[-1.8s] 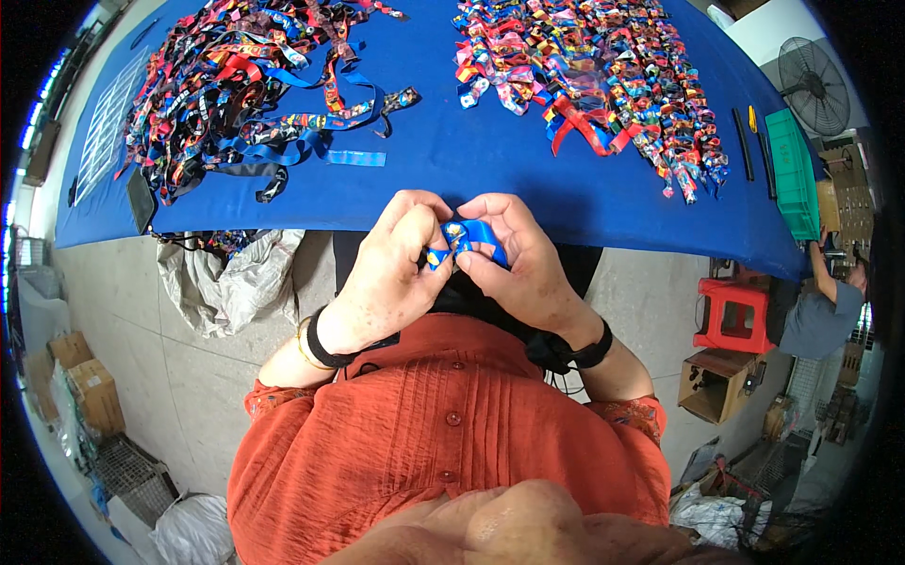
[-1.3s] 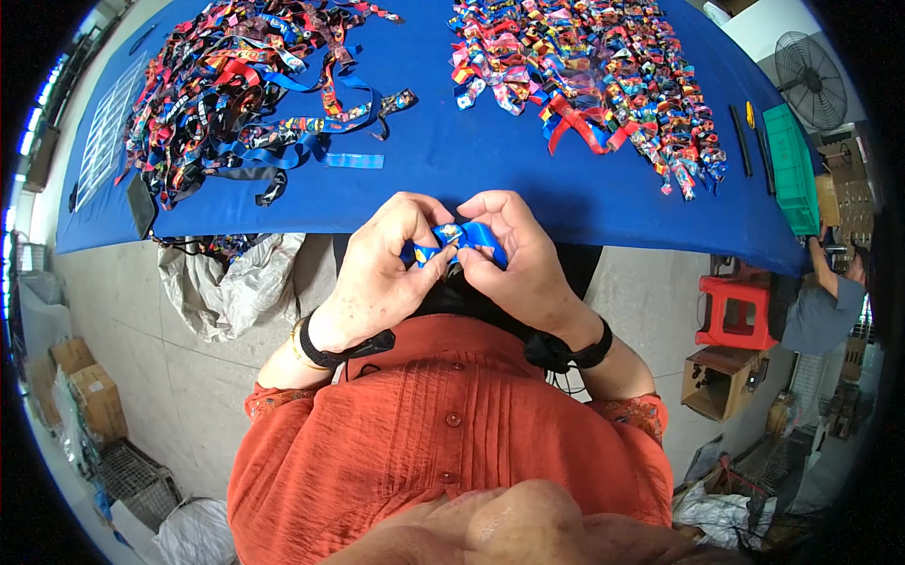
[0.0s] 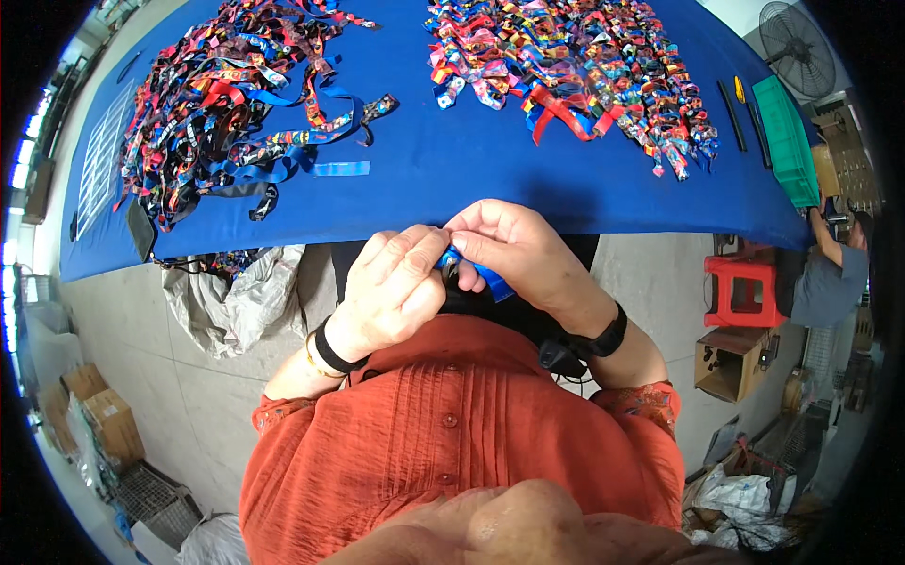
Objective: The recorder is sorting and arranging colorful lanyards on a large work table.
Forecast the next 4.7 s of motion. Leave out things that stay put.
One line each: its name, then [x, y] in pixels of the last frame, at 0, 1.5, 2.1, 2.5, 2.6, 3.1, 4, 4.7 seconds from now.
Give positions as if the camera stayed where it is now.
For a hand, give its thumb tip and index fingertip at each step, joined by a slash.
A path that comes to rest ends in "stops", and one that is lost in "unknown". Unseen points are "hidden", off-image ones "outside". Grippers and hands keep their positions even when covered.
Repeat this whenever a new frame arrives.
blue patterned lanyard ribbon: [461, 266] [446, 244] [454, 231] [455, 253] [450, 231] [454, 222] [437, 225] [470, 223]
left hand: [433, 281]/[423, 281] [432, 304]/[420, 301] [423, 275]/[438, 261] [416, 270]/[423, 252] [413, 262]/[423, 240] [411, 257]/[426, 239] [440, 224]/[440, 212] [477, 233]/[473, 227]
right hand: [455, 235]/[443, 241] [457, 230]/[457, 230] [492, 195]/[490, 197] [513, 219]/[504, 208] [505, 213]/[499, 202] [494, 196]/[491, 192] [471, 212]/[464, 208] [514, 193]/[510, 185]

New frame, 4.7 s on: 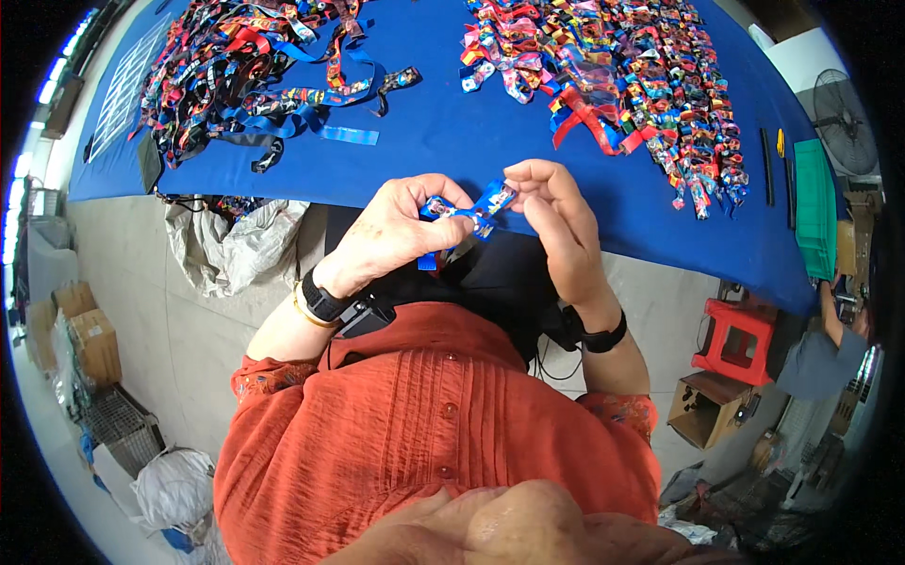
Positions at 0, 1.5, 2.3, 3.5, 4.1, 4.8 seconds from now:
blue patterned lanyard ribbon: [467, 216] [397, 231] [386, 210] [380, 215] [393, 212] [409, 181]
left hand: [471, 228]/[469, 220] [379, 209]/[388, 190] [381, 200]/[395, 199] [383, 206]/[391, 198] [392, 216]/[398, 212] [370, 190]/[360, 174]
right hand: [519, 195]/[517, 185] [409, 236]/[410, 235] [405, 194]/[404, 191] [399, 188]/[406, 190] [417, 187]/[418, 194] [422, 192]/[426, 186]

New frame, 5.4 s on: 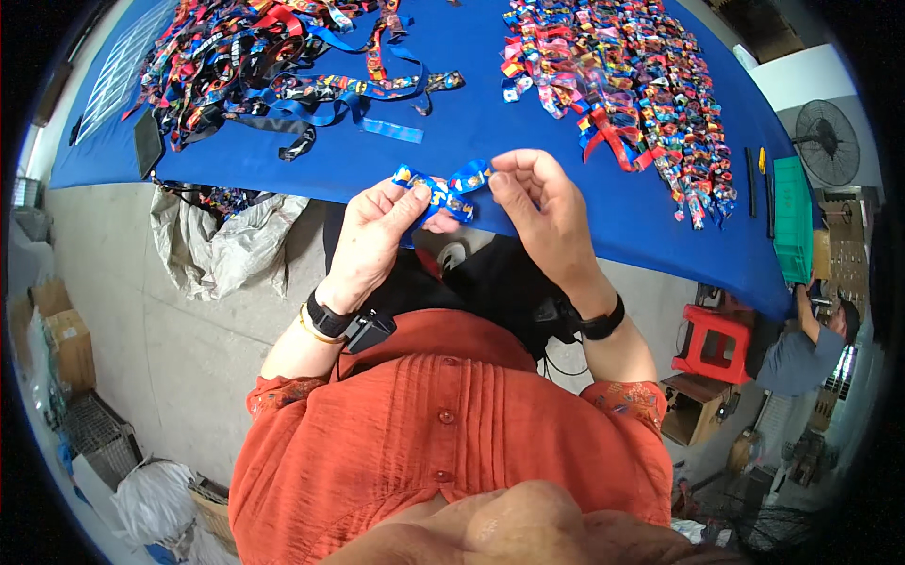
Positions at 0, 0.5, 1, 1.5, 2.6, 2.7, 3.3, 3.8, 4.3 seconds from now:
blue patterned lanyard ribbon: [445, 194] [449, 208] [453, 208] [452, 203] [478, 148] [481, 155] [483, 163] [487, 167] [491, 176]
left hand: [423, 187]/[442, 188] [441, 197]/[446, 210] [441, 201]/[442, 215] [447, 211]/[443, 200] [470, 142]/[471, 149] [480, 145]/[481, 151] [485, 155]/[479, 163] [487, 164]/[485, 170] [494, 177]/[483, 180]
right hand: [492, 179]/[493, 172] [461, 181]/[459, 182] [454, 188]/[452, 186] [456, 202]/[455, 181] [503, 134]/[495, 137] [507, 133]/[499, 139] [503, 141]/[499, 147] [504, 136]/[499, 145] [489, 146]/[486, 147]

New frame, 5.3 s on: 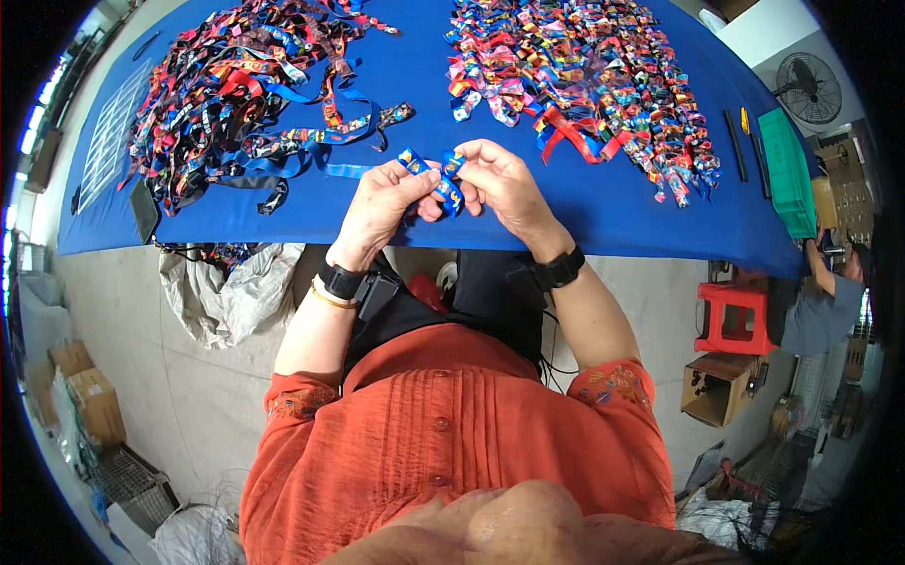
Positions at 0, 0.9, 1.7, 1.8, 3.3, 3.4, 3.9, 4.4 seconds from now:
blue patterned lanyard ribbon: [438, 181] [432, 173] [423, 170] [423, 170] [430, 173] [431, 173] [429, 176] [428, 179]
left hand: [433, 173]/[435, 175] [428, 169]/[432, 170] [396, 171]/[413, 154] [398, 172]/[414, 154] [401, 167]/[416, 147] [402, 169]/[415, 147] [400, 172]/[411, 161] [402, 169]/[413, 158]
right hand: [460, 168]/[452, 161] [461, 166]/[446, 160] [446, 167]/[438, 143] stops

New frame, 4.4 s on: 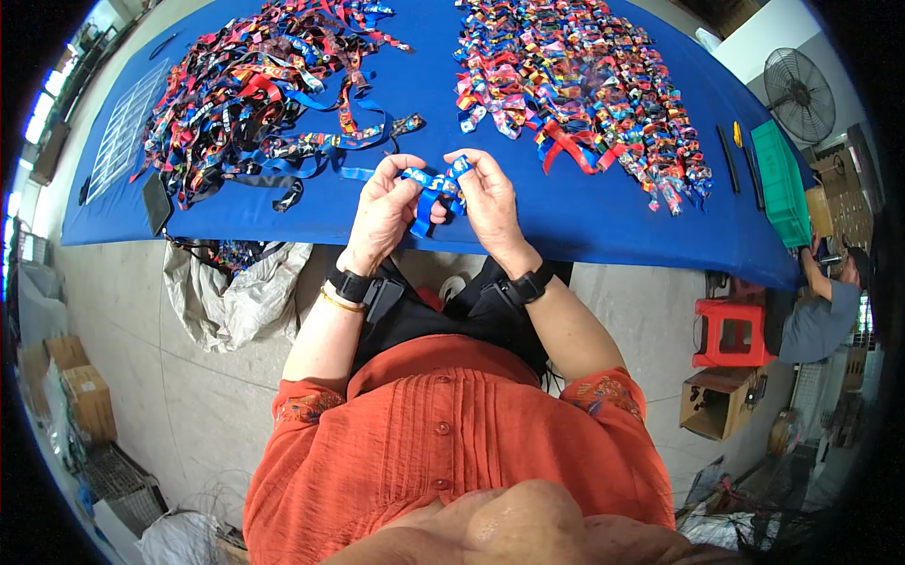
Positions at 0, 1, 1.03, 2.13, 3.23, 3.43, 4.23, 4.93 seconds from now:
blue patterned lanyard ribbon: [437, 185] [433, 177] [434, 176] [423, 179] stops
left hand: [413, 174]/[423, 165] [405, 158]/[426, 165] [404, 158]/[426, 164] [397, 162]/[420, 170] [388, 162]/[412, 175] [391, 160]/[415, 174] [399, 171]/[418, 169] [422, 182]/[422, 168]

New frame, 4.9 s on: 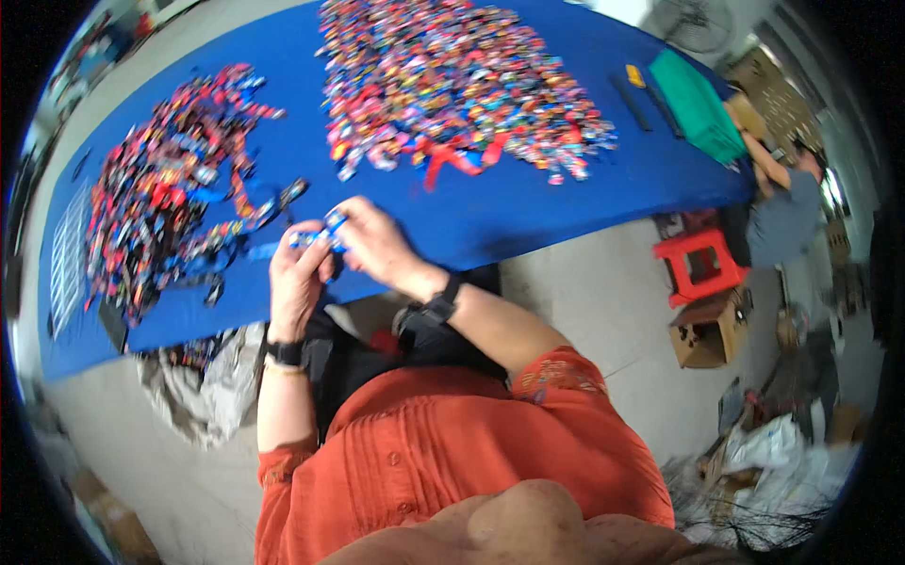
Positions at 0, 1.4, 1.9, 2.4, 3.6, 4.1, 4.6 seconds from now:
blue patterned lanyard ribbon: [321, 236] [437, 173] [440, 164] [442, 162] [444, 166] stops
left hand: [324, 238]/[322, 225] [361, 253]/[359, 241] stops
right hand: [340, 221]/[337, 217] [450, 172]/[456, 172] [459, 164]/[477, 154] [461, 163]/[481, 154] [471, 160]/[483, 152] [475, 162]/[488, 148] [454, 196]/[454, 171]

